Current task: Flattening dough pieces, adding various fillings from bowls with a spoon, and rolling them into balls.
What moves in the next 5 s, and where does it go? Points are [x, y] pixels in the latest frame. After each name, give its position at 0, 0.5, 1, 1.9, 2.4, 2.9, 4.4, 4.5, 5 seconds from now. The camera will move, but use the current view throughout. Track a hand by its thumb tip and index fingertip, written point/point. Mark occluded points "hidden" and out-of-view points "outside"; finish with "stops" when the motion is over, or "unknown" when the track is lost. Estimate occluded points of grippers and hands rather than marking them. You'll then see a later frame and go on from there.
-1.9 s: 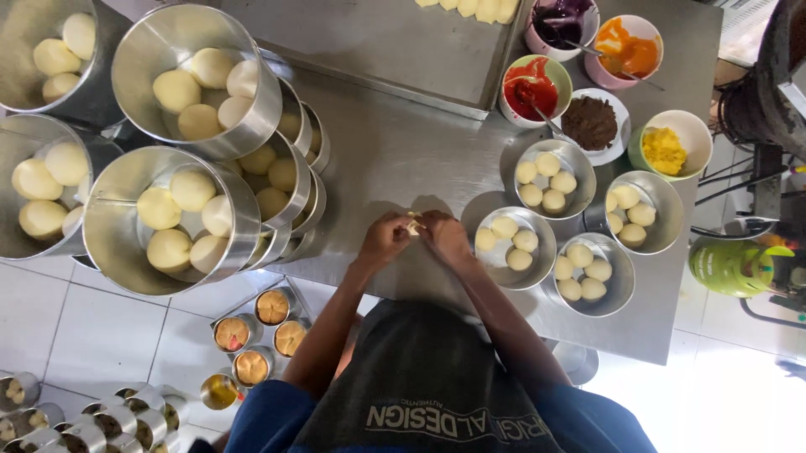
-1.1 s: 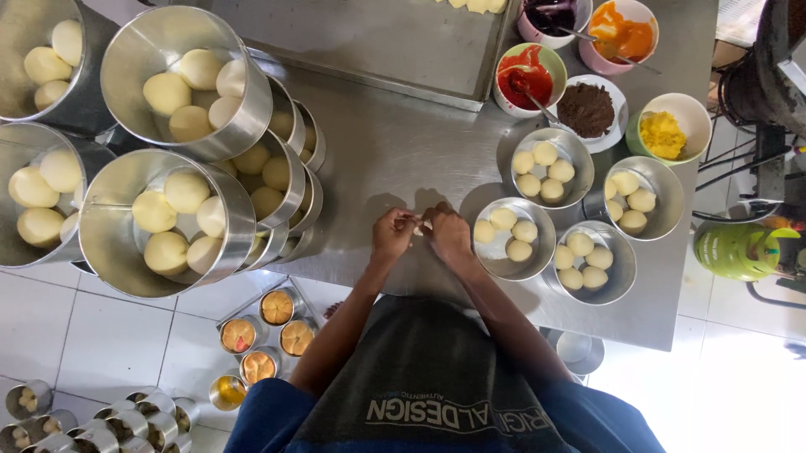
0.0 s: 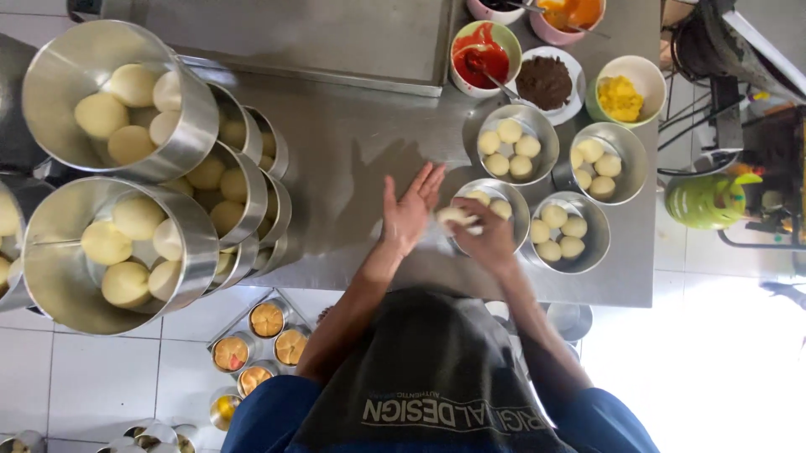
filled dough ball: [453, 216] [458, 234] [462, 247] [462, 247] [462, 247] [462, 247] hidden hidden hidden
round metal tin of dough balls: [491, 214] [491, 214] [491, 214] [491, 214] [478, 228] [465, 245] outside outside outside
round metal tin of dough balls: [518, 143] [518, 143] [518, 143] [518, 143] [506, 148] [492, 166] outside outside outside
round metal tin of dough balls: [568, 233] [568, 233] [568, 233] [568, 233] [553, 238] [548, 253] [169, 165] [163, 179] [161, 204]
round metal tin of dough balls: [608, 164] [608, 164] [608, 164] [608, 164] [596, 164] [583, 181] [2, 62] outside [14, 78]
left hand: [388, 179]/[431, 163] [472, 244]/[474, 232] [475, 257]/[472, 245] [501, 273]/[494, 251] [483, 193]/[497, 172] [471, 189]/[462, 198] outside outside outside
right hand: [449, 229]/[456, 205] [472, 247]/[476, 230] [499, 219]/[502, 217] [503, 209]/[501, 218] [568, 210]/[579, 190] [547, 220]/[571, 217] [98, 87]/[86, 77] [83, 100]/[67, 96] [98, 137]/[80, 125]

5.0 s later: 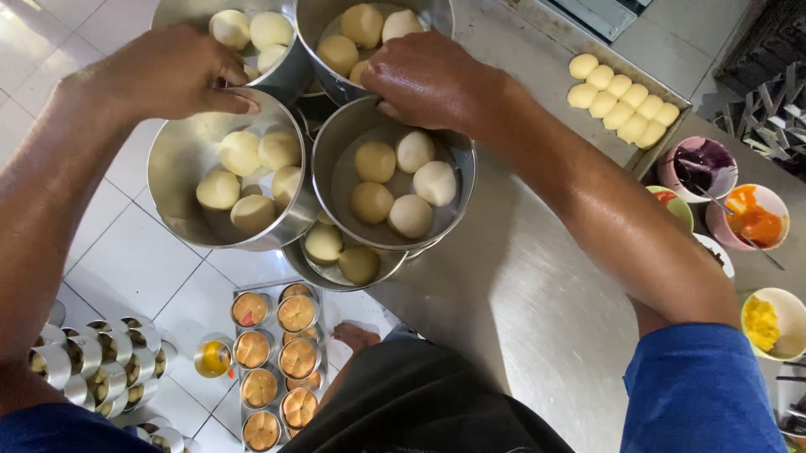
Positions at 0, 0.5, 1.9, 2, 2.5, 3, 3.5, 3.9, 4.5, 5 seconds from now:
round metal tin of dough balls: [233, 170] [234, 167] [270, 156] stops
round metal tin of dough balls: [237, 40] [238, 40] [286, 17] [286, 17] hidden hidden hidden hidden hidden hidden
round metal tin of dough balls: [393, 174] [391, 172] [347, 139] stops
round metal tin of dough balls: [374, 38] [374, 40] [352, 26] stops
pale dough piece: [582, 96] [582, 96] [582, 96] [582, 96] [582, 96] [582, 96] [582, 96] [588, 83] [549, 80] [545, 64]
left hand: [242, 108]/[234, 95] [231, 112]/[231, 85] [290, 241]/[268, 209] [432, 318]/[432, 306] [473, 337]/[477, 302] [533, 206]/[533, 183] [534, 109]/[529, 115] [564, 100]/[547, 103] [521, 89]/[509, 87] [501, 62]/[497, 66]
right hand: [397, 105]/[392, 91] [391, 110]/[389, 86] [497, 314]/[507, 286] [499, 332]/[513, 305] [532, 336]/[555, 312] [537, 318]/[561, 299] [538, 328]/[565, 308] [535, 329]/[564, 308] [535, 329]/[561, 309] [538, 318]/[564, 299]

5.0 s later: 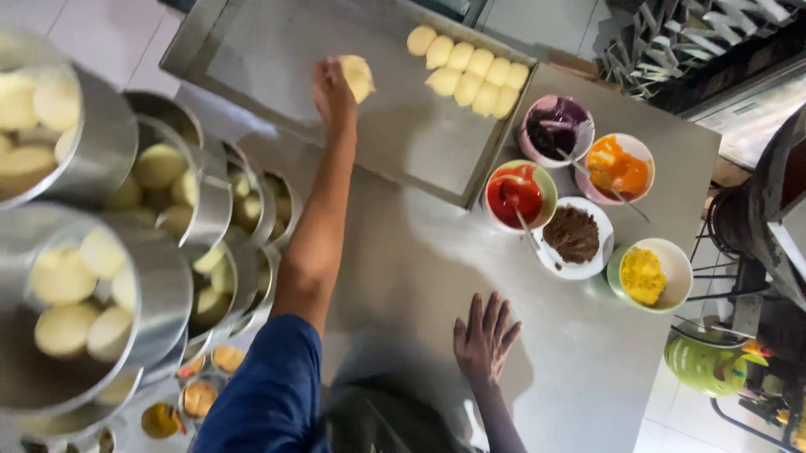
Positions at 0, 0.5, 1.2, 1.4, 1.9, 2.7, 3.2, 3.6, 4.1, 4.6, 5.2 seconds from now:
pale dough piece: [355, 78] [409, 312] [405, 257] [397, 216] [404, 208] stops
pale dough piece: [421, 40] [421, 40] [421, 40] [421, 40] [421, 40] [421, 40] [433, 44] [410, 44] [344, 46] [400, 221] [396, 271]
left hand: [334, 65]/[338, 66] [412, 290]/[406, 293] [383, 236]/[385, 233] [384, 225]/[390, 198] [410, 217]/[405, 199] [408, 83]/[407, 80] [426, 50]/[419, 61] [407, 50]/[394, 50] [335, 43]/[328, 58] [411, 208]/[391, 186] [371, 248]/[373, 231]
right hand: [457, 323]/[479, 297] [409, 309]/[420, 287] [413, 260]/[414, 246] [409, 251]/[401, 220] [397, 274]/[405, 241] [447, 325]/[461, 292] [441, 333]/[458, 303] [443, 333]/[457, 299] [443, 325]/[456, 291] [442, 306]/[458, 280] [405, 276]/[405, 272]

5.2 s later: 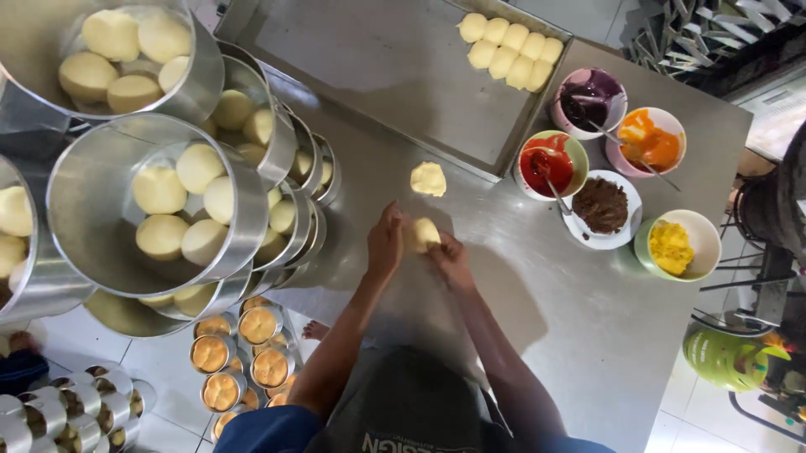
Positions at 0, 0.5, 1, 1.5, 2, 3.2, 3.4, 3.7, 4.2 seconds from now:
pale dough piece: [423, 234] [419, 209] [414, 223] stops
pale dough piece: [481, 54] [481, 54] [481, 54] [481, 54] [484, 69] [424, 115] [417, 201] [426, 286] [392, 258]
left hand: [397, 215]/[399, 202] [432, 233]/[421, 203] [411, 192]/[415, 177] [462, 95]/[456, 87] [487, 65]/[473, 75] [419, 108]/[412, 118] [417, 182]/[409, 197] [428, 269]/[426, 271] [386, 261]/[383, 234]
right hand: [427, 247]/[428, 243] [407, 260]/[409, 226] [460, 284]/[472, 255] [463, 292]/[477, 260] [462, 293]/[475, 261] [462, 282]/[473, 253] [461, 280]/[474, 253] [431, 280]/[423, 276] [399, 281]/[403, 255]

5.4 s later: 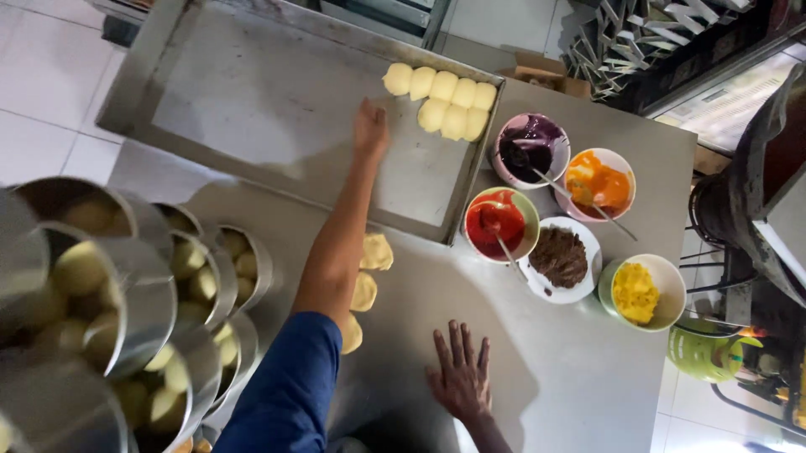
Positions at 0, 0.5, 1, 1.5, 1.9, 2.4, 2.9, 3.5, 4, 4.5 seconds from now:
pale dough piece: [398, 79] [406, 81] [353, 89] [370, 173] [379, 325] [371, 406] [334, 371] stops
left hand: [381, 110]/[370, 101] [410, 67]/[396, 86] [342, 79]/[333, 84] [355, 149]/[357, 158] [380, 292]/[371, 300] [363, 378]/[351, 380] [355, 393]/[335, 359] [383, 305]/[373, 279] [403, 127]/[402, 129] [435, 78]/[422, 88]
right hand: [428, 368]/[439, 332] [427, 370]/[438, 331] [429, 371]/[439, 331] [429, 369]/[441, 333] [427, 365]/[437, 334] [376, 392]/[378, 375] [358, 408]/[343, 372] [425, 381]/[428, 350] [426, 390]/[433, 350] [418, 390]/[429, 355]

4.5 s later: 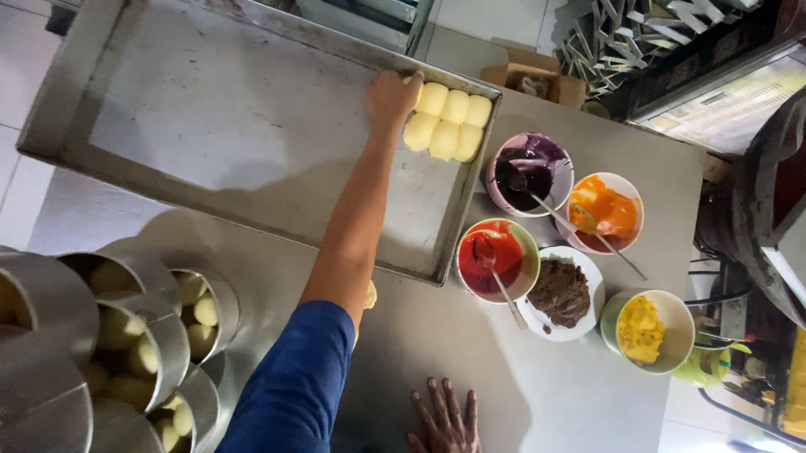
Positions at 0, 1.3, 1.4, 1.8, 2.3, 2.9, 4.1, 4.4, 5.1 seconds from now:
pale dough piece: [413, 93] [390, 445] outside outside outside stops
pale dough piece: [419, 132] [419, 132] [419, 132] [419, 132] [419, 132] [419, 132] [414, 138] [390, 141] [299, 165]
left hand: [417, 76]/[403, 86] [394, 381]/[381, 354] [391, 417]/[376, 390] outside outside [373, 387]/[359, 365] [417, 126]/[403, 123] [387, 131]/[371, 128] [306, 149]/[283, 144]
right hand: [405, 433]/[417, 394] [416, 431]/[420, 395] [413, 433]/[408, 394] outside outside [419, 440]/[422, 409] [418, 442]/[425, 403] [417, 444]/[424, 405] [416, 449]/[420, 414]

